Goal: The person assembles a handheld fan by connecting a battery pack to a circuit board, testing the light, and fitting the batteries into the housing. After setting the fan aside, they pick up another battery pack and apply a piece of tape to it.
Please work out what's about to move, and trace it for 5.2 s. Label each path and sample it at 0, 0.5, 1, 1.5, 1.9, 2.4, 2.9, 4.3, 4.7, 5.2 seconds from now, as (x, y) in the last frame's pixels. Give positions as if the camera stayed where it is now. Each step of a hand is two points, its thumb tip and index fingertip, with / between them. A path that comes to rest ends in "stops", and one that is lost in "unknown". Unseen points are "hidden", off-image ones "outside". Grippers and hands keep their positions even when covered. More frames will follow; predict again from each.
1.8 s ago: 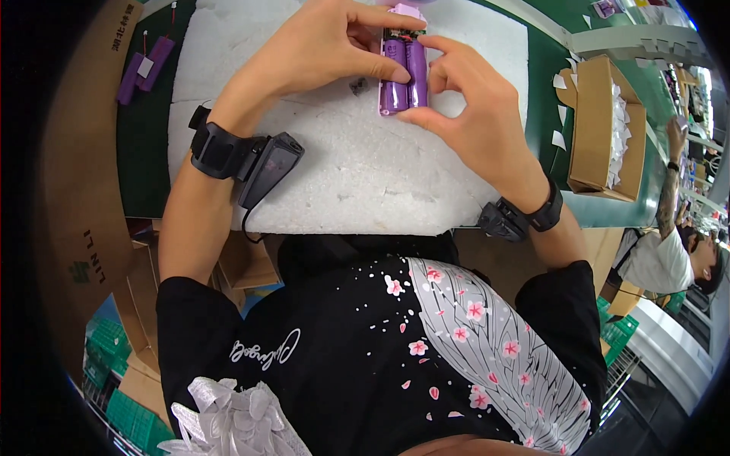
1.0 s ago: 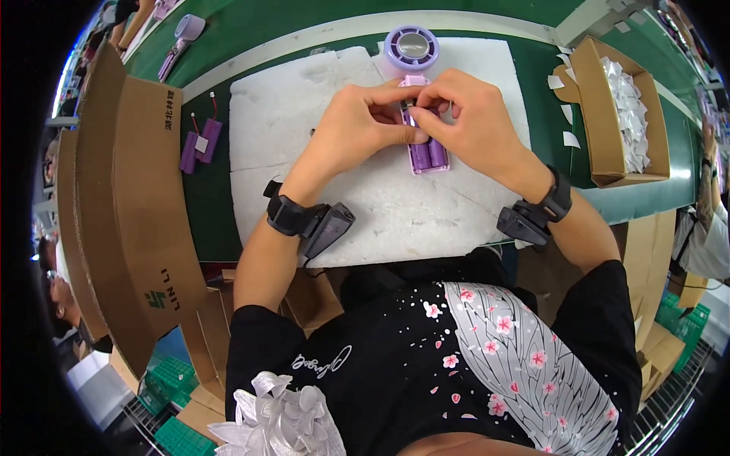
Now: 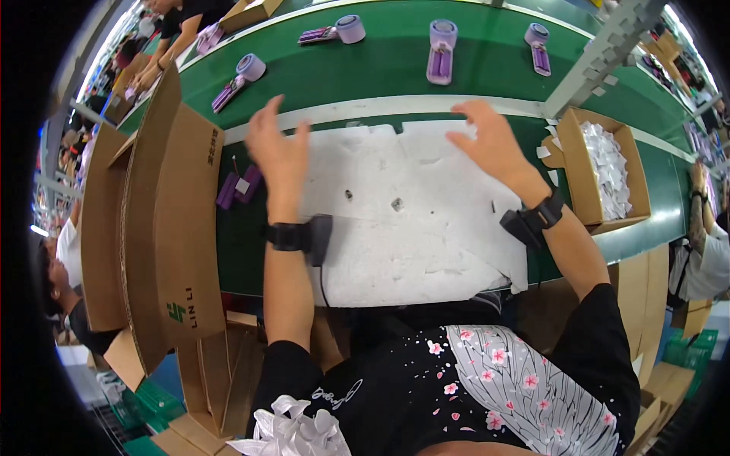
purple battery pack with white tape liner: (248, 184) (248, 184) (244, 178) (241, 174) (457, 96) (523, 129) stops
purple battery pack with gray foam tape: (228, 190) hidden hidden hidden (425, 124) (465, 132) (434, 185) (443, 176) stops
left hand: (304, 120)/(285, 97) (265, 142)/(254, 130) (250, 156)/(242, 159) (224, 144)/(222, 150) (418, 57)/(416, 67) (455, 97)/(451, 95) (411, 138)/(420, 120) (443, 155)/(454, 158) (437, 151)/(450, 157) (435, 149)/(449, 154)
right hand: (457, 134)/(461, 110) (458, 159)/(460, 149) (456, 156)/(458, 147) (437, 152)/(441, 146) (403, 217)/(400, 209) (404, 210)/(405, 204) (416, 213)/(416, 155) (457, 184)/(453, 171) (448, 188)/(450, 173) (449, 184)/(450, 173)

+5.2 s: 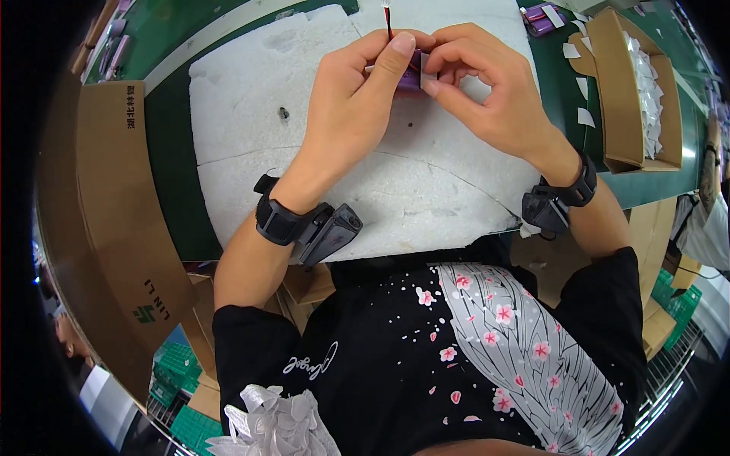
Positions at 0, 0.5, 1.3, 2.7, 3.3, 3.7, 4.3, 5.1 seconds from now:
purple battery pack with gray foam tape: (413, 73) (414, 74) (412, 72) (397, 55) (397, 50) (398, 65) (408, 69) (418, 58)
white tape backing paper: (428, 71) (430, 72) (427, 69) (427, 49) hidden hidden hidden hidden
left hand: (406, 37)/(431, 43) (410, 39)/(432, 48) (407, 40)/(429, 48) (373, 19)/(400, 24) (342, 10)/(374, 9) (361, 15)/(380, 13) (361, 17)/(415, 5) (369, 11)/(402, 5)
right hand: (433, 84)/(434, 70) (436, 85)/(436, 73) (430, 86)/(431, 70) (452, 58)/(456, 45) (421, 80)/(421, 60) (428, 86)/(419, 50) (435, 87)/(411, 43) (445, 78)/(416, 31)

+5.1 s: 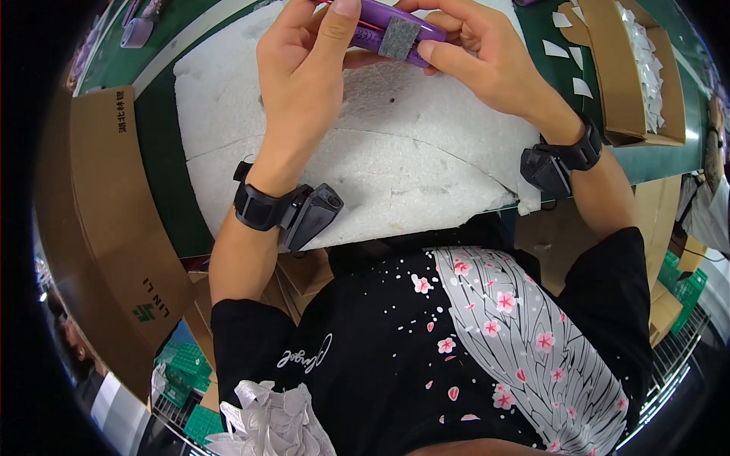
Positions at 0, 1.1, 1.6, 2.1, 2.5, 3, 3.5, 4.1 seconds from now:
left hand: outside (275, 19)/(297, 13) outside (338, 6)/outside outside (324, 21)/(331, 10) (318, 12)/(338, 3) (330, 0)/outside

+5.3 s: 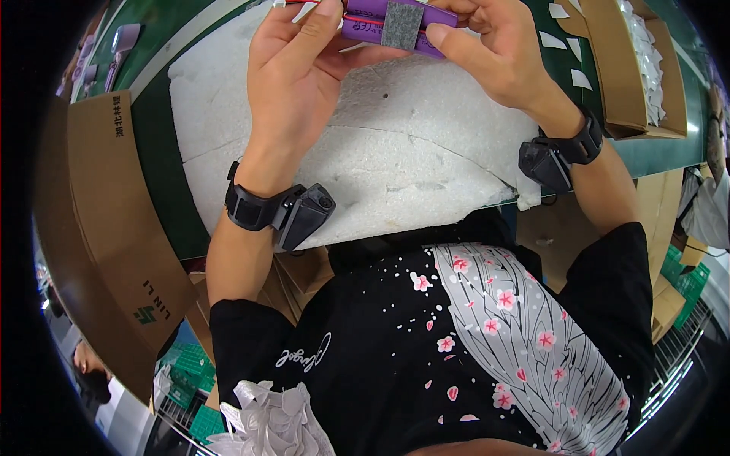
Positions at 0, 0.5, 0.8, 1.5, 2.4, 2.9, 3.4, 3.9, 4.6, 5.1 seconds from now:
purple battery pack with gray foam tape: (400, 24) (400, 26) (401, 25) (397, 22) (383, 24) (389, 25) (390, 23) (387, 12) (380, 6) (367, 8)
left hand: outside outside outside outside (334, 5)/outside (353, 8)/(340, 2) (355, 8)/(333, 5) outside outside outside
right hand: (443, 49)/outside (434, 33)/outside (443, 40)/outside (444, 32)/outside (413, 49)/(420, 28) (419, 41)/(430, 29) (424, 34)/(436, 25) (428, 11)/(433, 10) (439, 4)/outside (448, 7)/(454, 4)

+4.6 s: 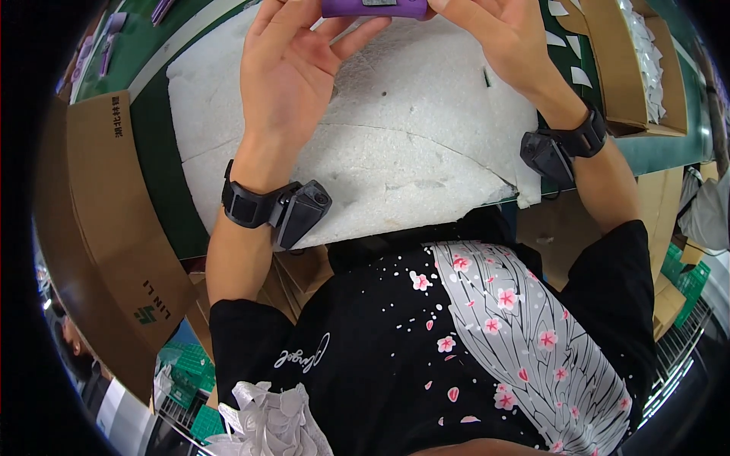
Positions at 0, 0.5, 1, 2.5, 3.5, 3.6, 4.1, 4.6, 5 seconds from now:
left hand: outside outside outside outside (294, 10)/outside (294, 11)/outside (284, 18)/outside outside outside
right hand: (437, 1)/outside (446, 3)/(452, 1) (443, 17)/outside outside (458, 7)/outside (457, 9)/outside (457, 7)/outside outside outside

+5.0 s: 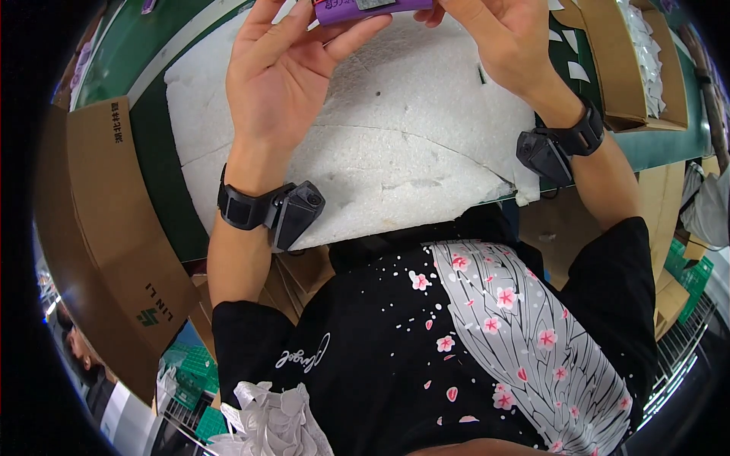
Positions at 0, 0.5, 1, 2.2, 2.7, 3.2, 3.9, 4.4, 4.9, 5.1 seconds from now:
purple battery pack with gray foam tape: (373, 5) (368, 10) (378, 28) (363, 23) (351, 41) (350, 36) (331, 79) (359, 72) (289, 20) (291, 15)
purple handheld fan with empty housing: hidden hidden hidden hidden hidden hidden hidden hidden (481, 0) (432, 22)
left hand: (297, 1)/outside (289, 5)/outside (313, 25)/(331, 4) (291, 8)/(305, 10) (268, 17)/(283, 28) (254, 9)/(269, 27) (258, 25)/(270, 50) (305, 9)/(313, 40) (211, 0)/(236, 9) outside/(231, 2)
right hand: outside outside (436, 32)/(430, 9) (395, 56)/(394, 2) (372, 68)/(361, 20) (386, 62)/(370, 27) unknown

